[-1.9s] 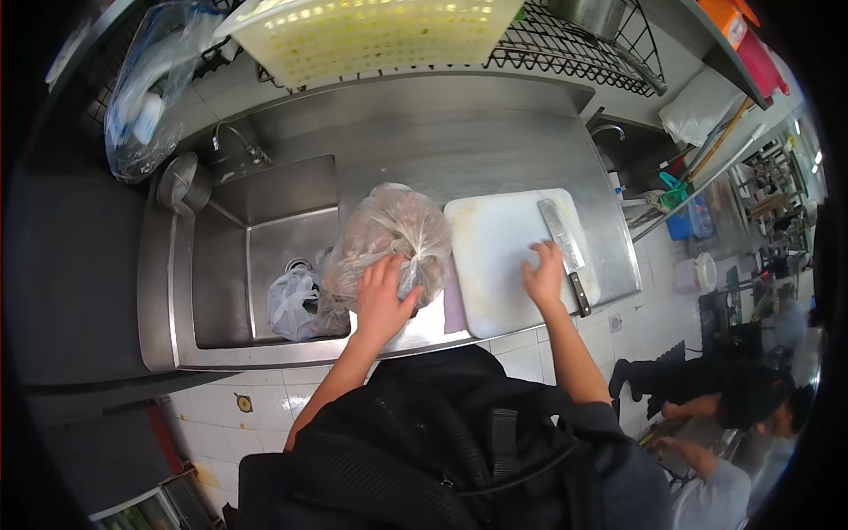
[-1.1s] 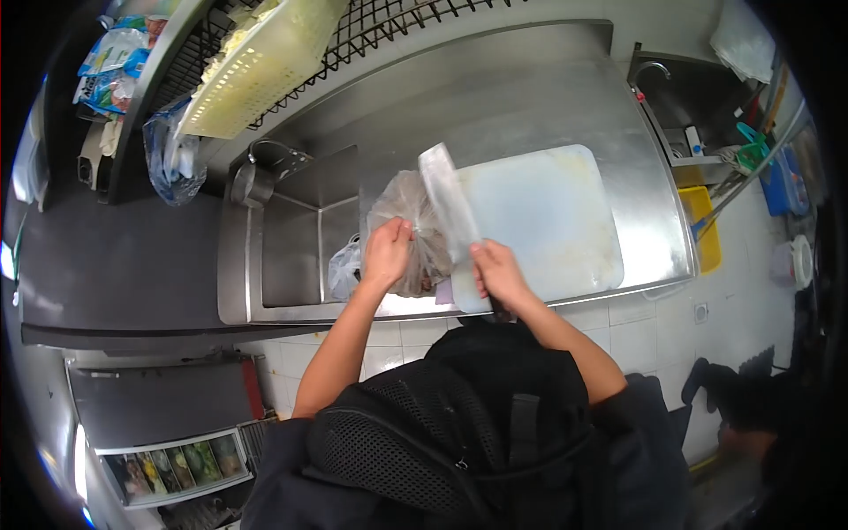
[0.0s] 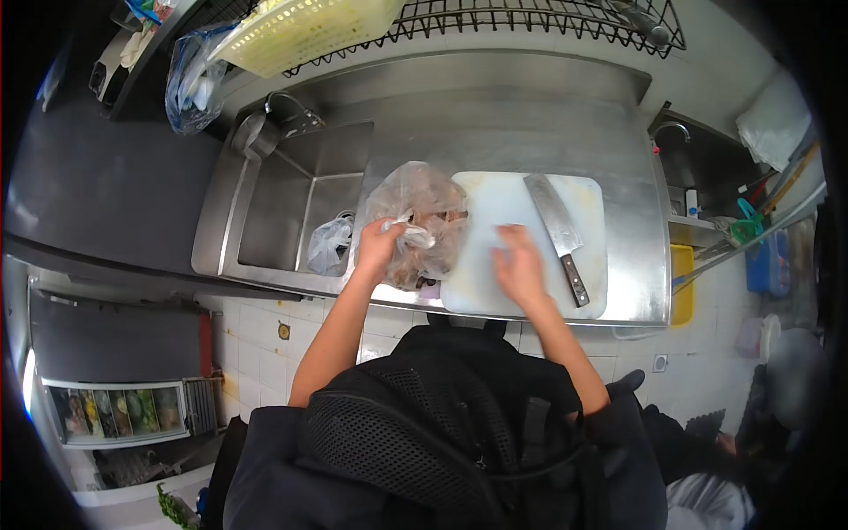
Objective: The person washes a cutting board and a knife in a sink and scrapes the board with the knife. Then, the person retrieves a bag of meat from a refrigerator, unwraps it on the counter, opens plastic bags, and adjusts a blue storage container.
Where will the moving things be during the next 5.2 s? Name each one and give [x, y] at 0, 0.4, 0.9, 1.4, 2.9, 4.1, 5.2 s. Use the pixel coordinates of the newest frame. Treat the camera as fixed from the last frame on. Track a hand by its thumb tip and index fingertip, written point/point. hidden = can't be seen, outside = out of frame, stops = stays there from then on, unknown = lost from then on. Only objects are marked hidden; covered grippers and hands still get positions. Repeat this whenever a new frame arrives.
empty translucent plastic bag: hidden hidden hidden hidden hidden [148, 88] [201, 112]
blue-printed pack of plastic bags: [199, 79] [199, 79] [199, 79] [199, 79] [199, 79] [175, 75] [186, 64]
left hand: [404, 222]/[404, 222] [376, 204]/[380, 203] [300, 200]/[305, 200] [357, 164]/[358, 166] [261, 146]/[259, 139] [126, 80]/[126, 83] [264, 184]/[260, 180]
right hand: [500, 252]/[501, 228] [475, 257]/[474, 257] [496, 254]/[496, 256] [431, 266]/[431, 268] [494, 273]/[501, 259] [494, 270]/[498, 259] [449, 246]/[456, 237]

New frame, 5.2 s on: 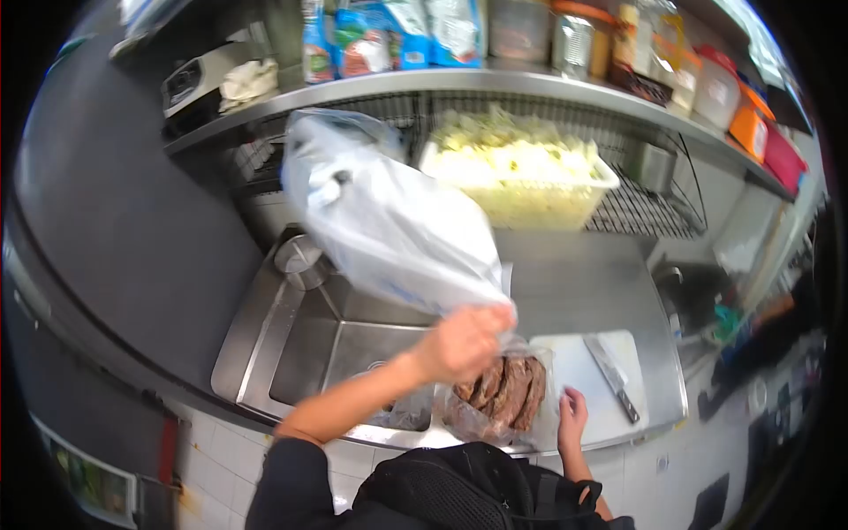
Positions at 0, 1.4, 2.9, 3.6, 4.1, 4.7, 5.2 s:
empty translucent plastic bag: [398, 232] [717, 503] [746, 477] hidden hidden hidden [724, 517]
left hand: [489, 343]/[492, 339] [692, 472]/[691, 471] [678, 414]/[676, 413] [748, 459]/[746, 462] [750, 462]/[745, 469] unknown
right hand: [563, 397]/[563, 389] [708, 528]/[709, 524] [742, 495]/[743, 495] unknown

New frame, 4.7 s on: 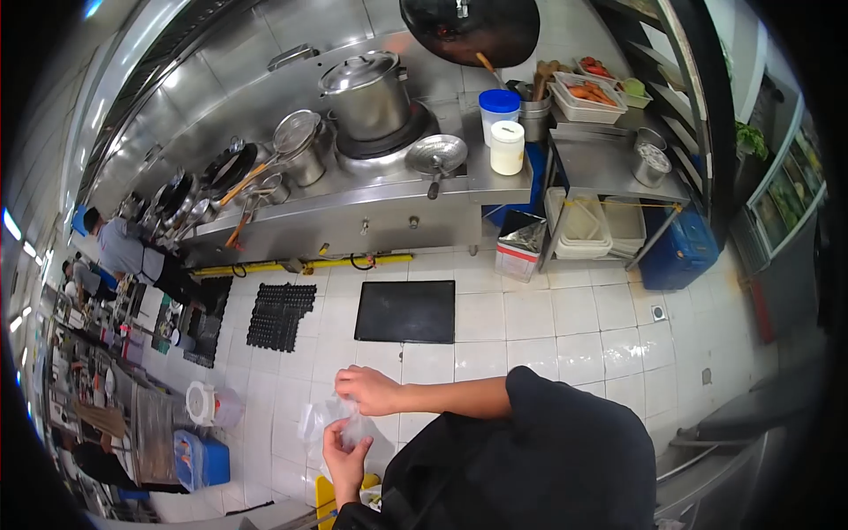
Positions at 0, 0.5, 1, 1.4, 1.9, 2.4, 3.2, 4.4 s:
empty translucent plastic bag: [337, 424] [381, 425] [353, 517] outside outside hidden outside hidden
left hand: [362, 437]/[341, 422] [348, 455]/[349, 445] outside outside outside outside [651, 506]/[653, 505] [743, 112]/[747, 108]
right hand: [354, 409]/[339, 395] [403, 385]/[392, 377] [362, 428]/[345, 436] [374, 508]/[369, 519] outside outside outside [686, 353]/[684, 354]

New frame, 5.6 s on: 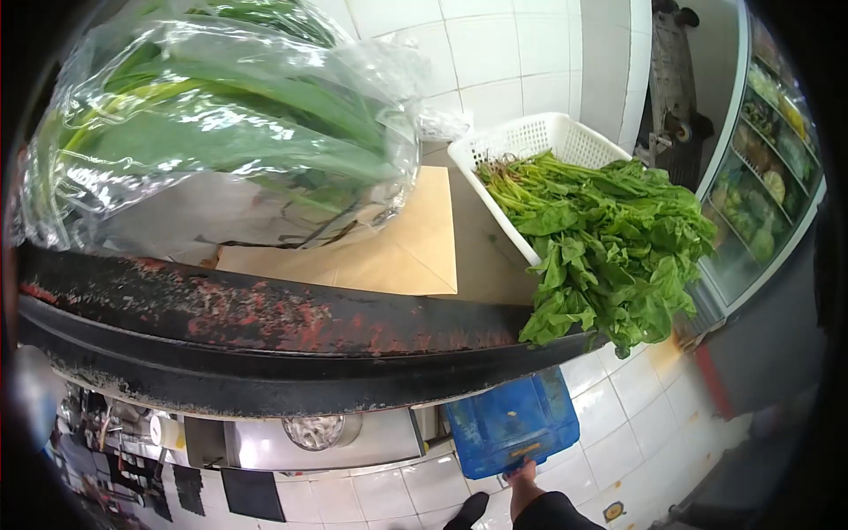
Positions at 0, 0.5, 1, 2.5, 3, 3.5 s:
right hand: [527, 452]/[520, 453] [540, 445]/[531, 444] [581, 421]/[573, 432] unknown

